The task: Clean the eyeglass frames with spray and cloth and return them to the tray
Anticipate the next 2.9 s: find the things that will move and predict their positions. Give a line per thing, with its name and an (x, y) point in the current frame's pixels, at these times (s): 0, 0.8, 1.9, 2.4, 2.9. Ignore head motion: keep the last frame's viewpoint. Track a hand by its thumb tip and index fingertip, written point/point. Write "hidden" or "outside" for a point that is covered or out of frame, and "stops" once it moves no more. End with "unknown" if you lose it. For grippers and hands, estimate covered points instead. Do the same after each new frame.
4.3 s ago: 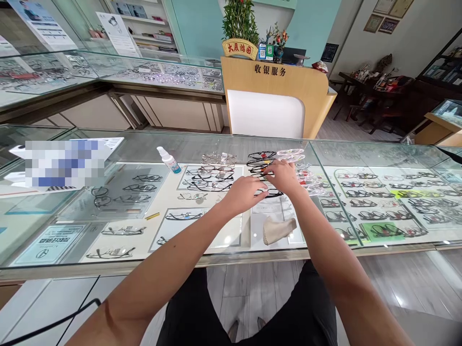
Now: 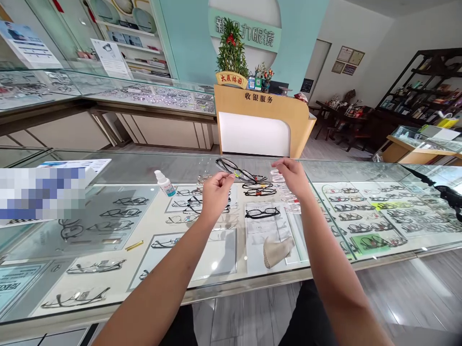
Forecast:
black eyeglass frames with yellow tag: (236, 172) (254, 181) (254, 179) (271, 165) (275, 162)
left hand: (235, 175)/(232, 183) (244, 186)/(241, 190) (254, 191)/(256, 185) (246, 184)/(243, 183) (239, 179)/(237, 176)
right hand: (275, 163)/(270, 167) (257, 182)/(257, 185) (256, 180)/(259, 185) (271, 167)/(270, 169) (278, 163)/(274, 163)

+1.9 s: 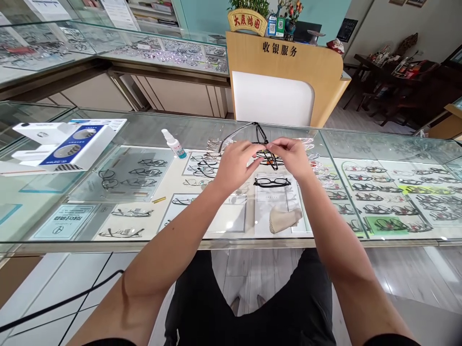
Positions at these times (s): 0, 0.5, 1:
black eyeglass frames with yellow tag: (263, 144) (285, 128) (290, 126)
left hand: (262, 158)/(265, 152) (254, 150)/(251, 149) (245, 142)/(243, 138)
right hand: (265, 145)/(268, 152) (284, 131)/(282, 134) (293, 126)/(288, 127)

